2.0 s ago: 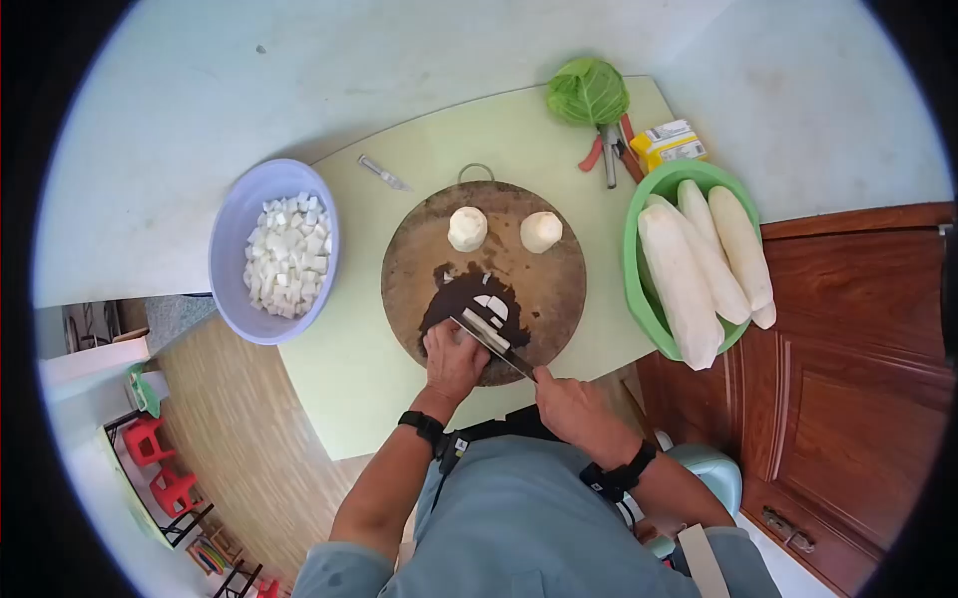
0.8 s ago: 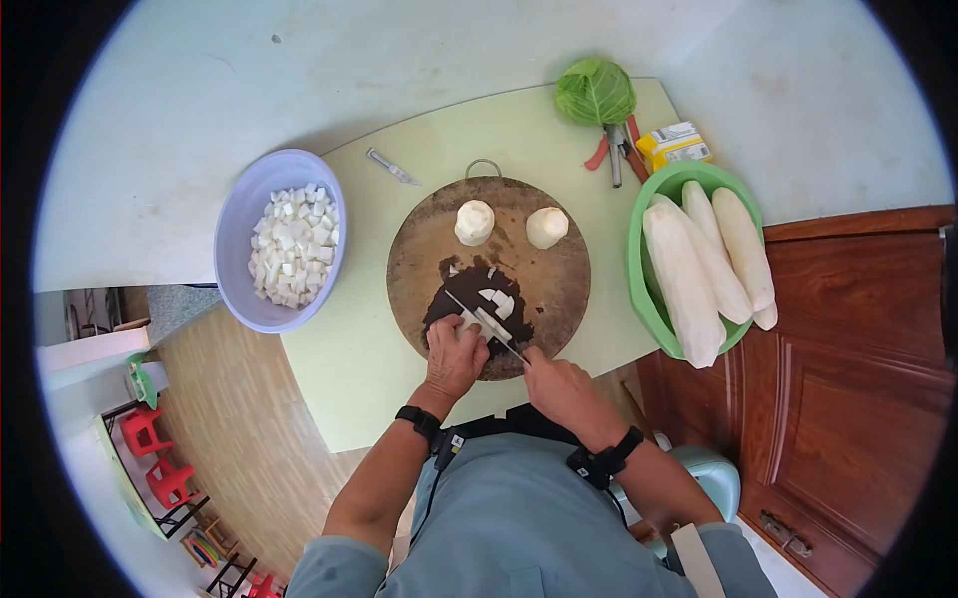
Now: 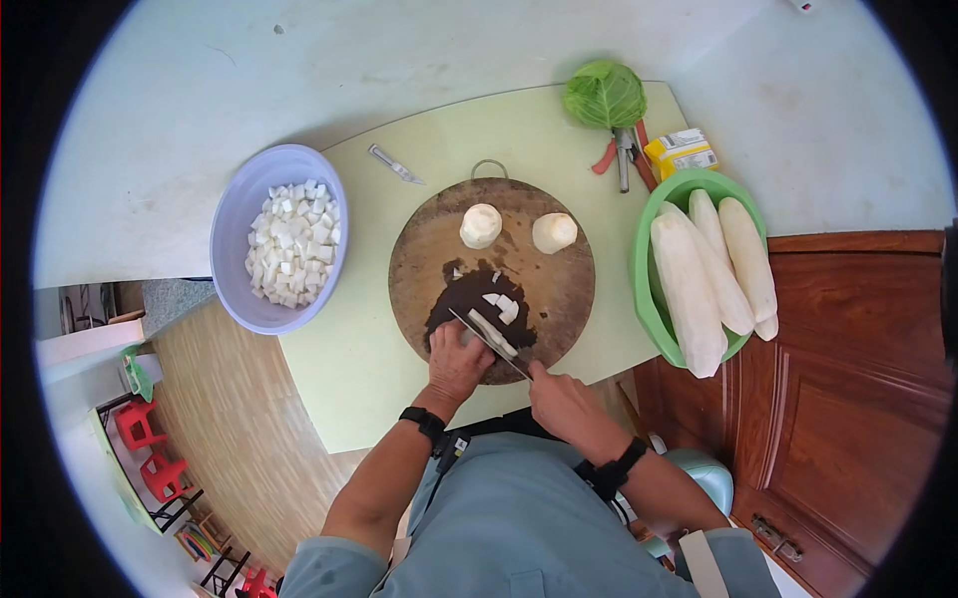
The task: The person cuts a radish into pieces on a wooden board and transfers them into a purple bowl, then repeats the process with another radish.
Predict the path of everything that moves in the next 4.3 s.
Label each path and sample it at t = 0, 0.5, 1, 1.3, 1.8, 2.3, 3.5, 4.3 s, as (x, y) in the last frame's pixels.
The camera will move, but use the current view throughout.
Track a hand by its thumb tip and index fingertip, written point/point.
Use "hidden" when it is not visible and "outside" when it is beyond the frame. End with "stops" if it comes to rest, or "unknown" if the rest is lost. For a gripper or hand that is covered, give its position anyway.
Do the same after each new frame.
steel cleaver: (491, 344) (482, 318) (489, 348) (494, 349) (495, 350) (496, 350) (466, 331) (272, 291)
white radish slab: (470, 335) (476, 328) (466, 337) (465, 339) (465, 338) (466, 338) hidden (403, 364)
left hand: (487, 353)/(487, 331) (484, 351)/(482, 330) (482, 354)/(482, 335) (486, 358)/(484, 339) (488, 359)/(485, 338) (488, 359)/(486, 338) (467, 362)/(460, 349) (294, 299)/(287, 283)
right hand: (539, 390)/(543, 382) (519, 356)/(524, 350) (532, 392)/(539, 385) (538, 399)/(542, 390) (540, 399)/(543, 393) (541, 404)/(545, 397) (522, 375)/(531, 363) (329, 294)/(324, 278)

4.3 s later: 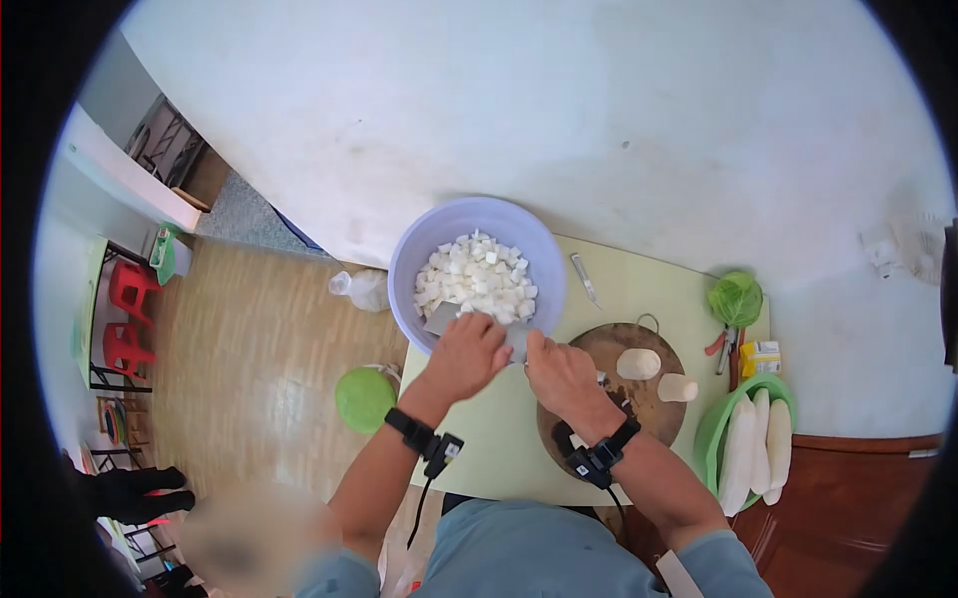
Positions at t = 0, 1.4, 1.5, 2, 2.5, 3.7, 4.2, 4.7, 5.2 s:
steel cleaver: (476, 329) (626, 456) (626, 456) (628, 451) (610, 452) (589, 422) (606, 437) (605, 451) (591, 428)
white radish slab: (578, 443) (608, 431) (606, 431) (608, 431) (595, 435) (592, 431) (597, 432) (590, 435) (589, 432)
left hand: (504, 351)/(501, 334) (591, 448)/(596, 426) (589, 445)/(594, 425) (590, 447)/(594, 425) (585, 446)/(591, 427) (586, 449)/(589, 433) stops
right hand: (533, 362)/(541, 349) (639, 494)/(645, 489) (639, 492)/(645, 487) (644, 487)/(650, 481) (633, 489)/(640, 485) (615, 461)/(618, 456) (627, 473)/(633, 473) (634, 489)/(637, 487) (622, 466)/(620, 464)

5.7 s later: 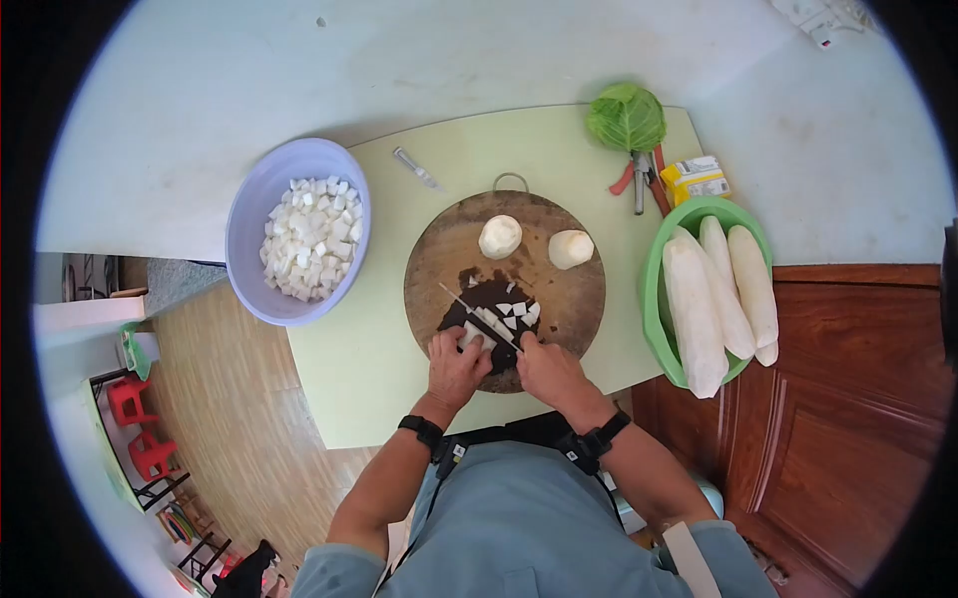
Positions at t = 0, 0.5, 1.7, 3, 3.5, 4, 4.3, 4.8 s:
steel cleaver: (481, 318) (490, 358) (475, 343) (405, 335) (275, 285) (301, 276) (324, 267) (514, 346)
white radish slab: (476, 336) (463, 348) (464, 350) hidden (448, 349) (448, 349) (448, 349) (470, 345)
left hand: (484, 356)/(480, 338) (480, 361)/(478, 348) (487, 363)/(480, 351) (432, 393)/(429, 385) (315, 311)/(305, 292) (284, 261)/(265, 234) (283, 300)/(262, 285) (470, 368)/(462, 353)
right hand: (523, 357)/(531, 353) (542, 392)/(550, 388) (527, 379)/(530, 375) (479, 348)/(483, 343) (337, 278)/(332, 272) (339, 273)/(334, 266) (381, 288)/(384, 267) (542, 394)/(548, 383)

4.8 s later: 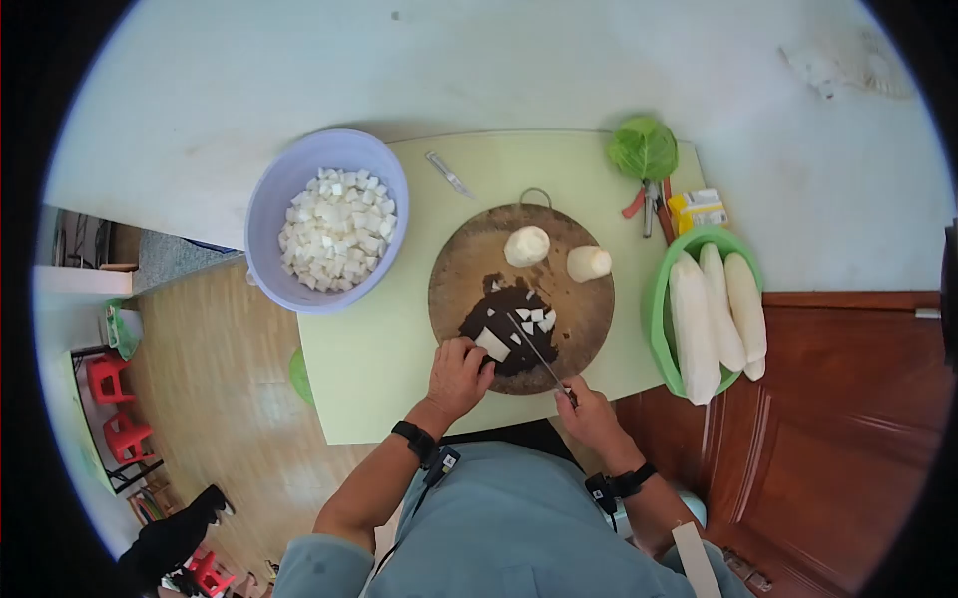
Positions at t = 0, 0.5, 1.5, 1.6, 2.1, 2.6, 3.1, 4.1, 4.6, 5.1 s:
steel cleaver: (533, 348) (548, 350) (515, 366) (515, 365) (491, 348) (511, 343) (508, 364) (500, 337) (508, 356) (505, 364)
right hand: (558, 394)/(563, 385) (574, 397)/(578, 387) (562, 412)/(565, 407) (563, 411)/(566, 406) (533, 383)/(534, 381) (547, 385)/(551, 384) (554, 408)/(556, 405) (529, 377)/(535, 376) (543, 397)/(549, 396) (547, 401)/(552, 401)

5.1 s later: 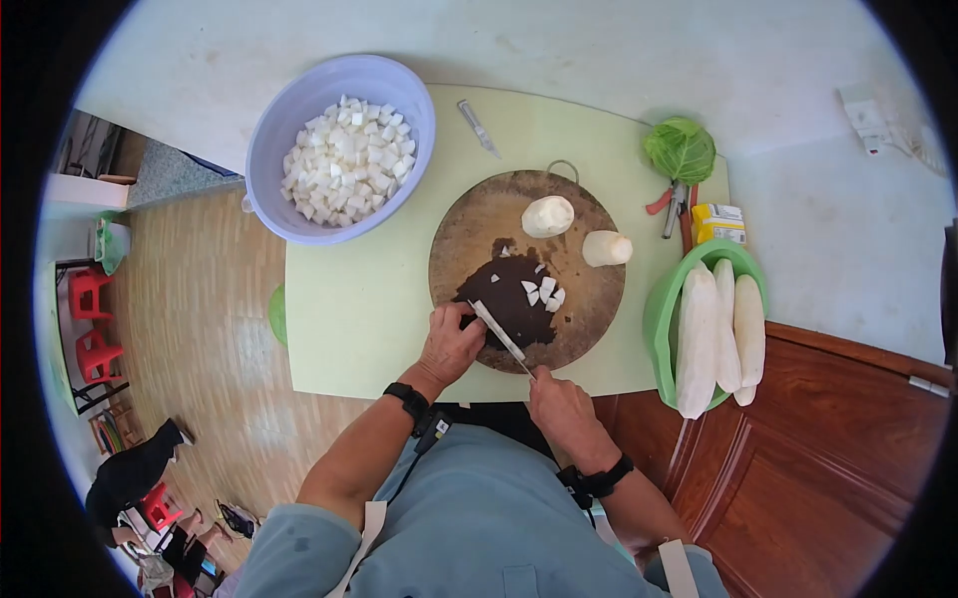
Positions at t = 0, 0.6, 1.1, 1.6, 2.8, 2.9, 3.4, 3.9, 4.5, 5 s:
steel cleaver: (500, 336) (486, 318) (486, 313) (517, 318) (523, 317) (525, 317) (495, 317) (527, 344) (597, 337) (551, 319)
left hand: (478, 335)/(484, 320) (480, 336)/(483, 321) (484, 336)/(482, 320) (488, 335)/(491, 310) (489, 342)/(502, 318) (486, 345)/(494, 323) (532, 383)/(540, 337) (527, 354)/(518, 300) (516, 348)/(504, 285) (531, 330)/(518, 279)
right hand: (538, 384)/(542, 385) (518, 365)/(523, 362) (517, 360)/(524, 358) (541, 369)/(547, 363) (555, 375)/(568, 354) (558, 374)/(570, 355) (556, 357)/(561, 354) (562, 378)/(572, 371) (590, 377)/(588, 384) (553, 360)/(554, 369)

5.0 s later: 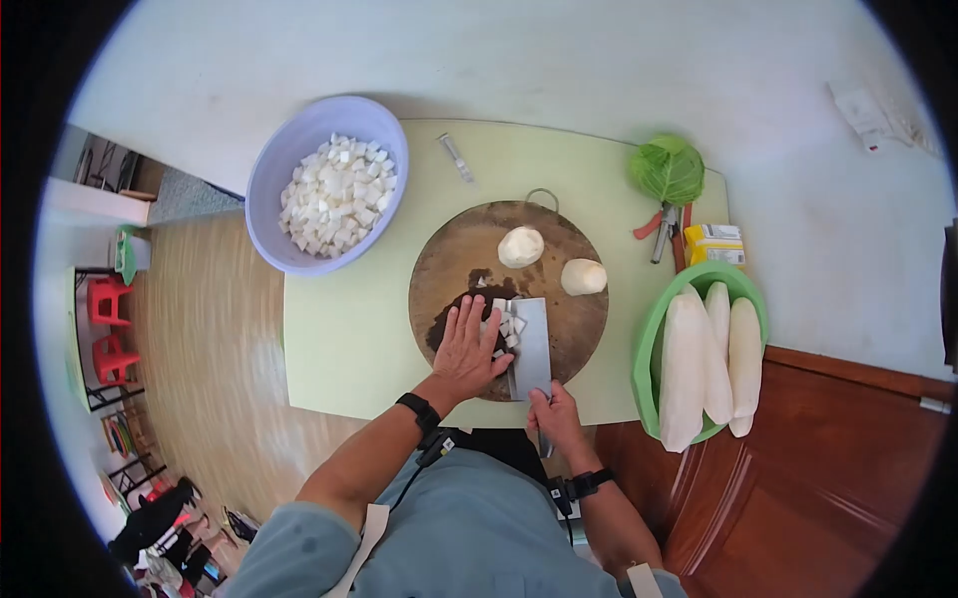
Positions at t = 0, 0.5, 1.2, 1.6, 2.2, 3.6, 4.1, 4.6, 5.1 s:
steel cleaver: (530, 348) (517, 349) (504, 314) (353, 243) (536, 344) (564, 385) (567, 386) (563, 386) (561, 380)
bunch of diced radish: (509, 324) (492, 317) (471, 280) (319, 183) hidden hidden hidden hidden hidden
left hand: (508, 359)/(493, 309) (521, 349)/(503, 309) (498, 308)/(489, 269) (337, 194)/(322, 168) (473, 324)/(476, 297) (496, 382)/(498, 367) (498, 389)/(498, 378) (401, 270)/(391, 270) (375, 206)/(345, 177)
right hand: (531, 389)/(533, 398) (512, 393)/(514, 398) (505, 369)/(507, 375) (370, 299)/(377, 304) (531, 401)/(534, 407) (562, 427)/(562, 430) (567, 425)/(568, 427) (562, 426)/(563, 427) (559, 426)/(559, 427)

